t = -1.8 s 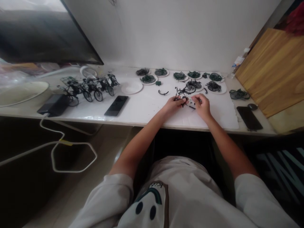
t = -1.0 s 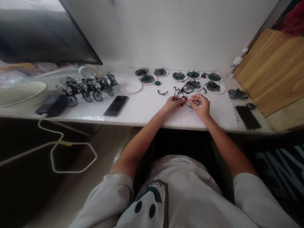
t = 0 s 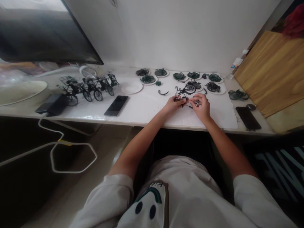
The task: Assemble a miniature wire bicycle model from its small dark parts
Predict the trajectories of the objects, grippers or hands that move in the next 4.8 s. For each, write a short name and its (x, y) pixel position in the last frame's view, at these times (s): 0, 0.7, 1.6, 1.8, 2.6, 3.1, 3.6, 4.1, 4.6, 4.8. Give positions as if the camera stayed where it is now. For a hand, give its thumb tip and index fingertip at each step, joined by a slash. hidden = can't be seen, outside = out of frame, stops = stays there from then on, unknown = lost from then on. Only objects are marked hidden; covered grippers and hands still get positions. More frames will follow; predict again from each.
left hand: (188, 100)/(180, 99) (188, 100)/(179, 99) (188, 98)/(180, 99) (187, 97)/(179, 99) (188, 98)/(181, 100) (189, 100)/(181, 100) (190, 101)/(181, 100) (192, 102)/(183, 102) (191, 102)/(187, 99) (190, 102)/(187, 99)

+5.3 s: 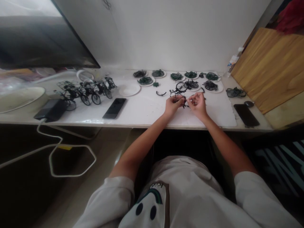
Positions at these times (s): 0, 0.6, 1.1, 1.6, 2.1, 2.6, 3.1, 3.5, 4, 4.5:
left hand: (186, 98)/(182, 97) (185, 96)/(182, 100) (184, 96)/(180, 99) (182, 96)/(179, 99) stops
right hand: (187, 100)/(193, 95) (185, 102)/(191, 98) (185, 104)/(187, 103) (185, 105)/(182, 103) (184, 107)/(180, 104) (183, 108)/(178, 104) (184, 109)/(178, 102) (183, 110)/(176, 103) stops

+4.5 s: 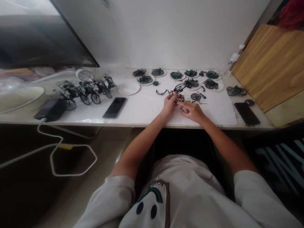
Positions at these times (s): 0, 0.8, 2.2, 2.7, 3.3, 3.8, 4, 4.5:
right hand: (183, 110)/(175, 103) (183, 110)/(176, 104) (184, 109)/(181, 103) (185, 104)/(183, 99) (184, 104)/(181, 100) (183, 103)/(183, 101) (184, 103)/(183, 101) (185, 102)/(185, 99)

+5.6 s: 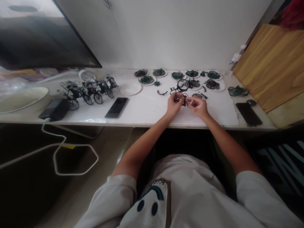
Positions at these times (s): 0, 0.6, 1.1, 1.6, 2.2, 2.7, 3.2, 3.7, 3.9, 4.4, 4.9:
left hand: (185, 97)/(181, 96) (186, 98)/(181, 95) (189, 100)/(183, 97) stops
right hand: (186, 102)/(185, 100) (186, 102)/(186, 100) (189, 98)/(194, 93) (189, 99)/(195, 95) (189, 99)/(195, 97) (189, 99)/(197, 96) stops

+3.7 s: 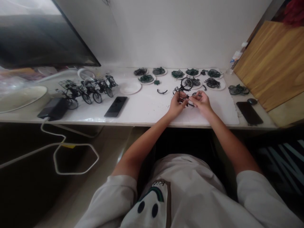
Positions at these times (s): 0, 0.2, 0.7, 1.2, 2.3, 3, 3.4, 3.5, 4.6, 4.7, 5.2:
partly assembled miniature dark bicycle: (183, 91) (183, 91) (183, 91) (184, 92) (185, 93) (181, 91) (176, 92) (176, 92) (178, 91) stops
small dark-handled screwdriver: (190, 104) (190, 104) (190, 104) (190, 104) (190, 104) (190, 104) (190, 104) (191, 103) (189, 96) stops
left hand: (188, 100)/(184, 96) (188, 100)/(184, 95) (189, 99)/(184, 95) (190, 100)/(184, 96) (189, 102)/(186, 97) (186, 98)/(181, 94) (183, 95)/(177, 94) (182, 95)/(177, 94) (184, 98)/(180, 95) stops
right hand: (189, 98)/(198, 95) (189, 98)/(198, 95) (189, 98)/(198, 95) (189, 99)/(199, 96) (189, 99)/(196, 98) (189, 96)/(191, 98) (190, 104)/(191, 105) (191, 104)/(191, 105) (191, 97)/(188, 97) stops

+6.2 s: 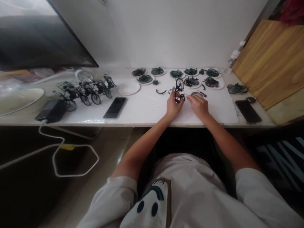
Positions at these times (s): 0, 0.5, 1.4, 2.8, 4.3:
right hand: (188, 99)/(185, 98) (188, 98)/(191, 104) (188, 98)/(190, 101) (186, 101)/(185, 100) (191, 96)/(187, 93)

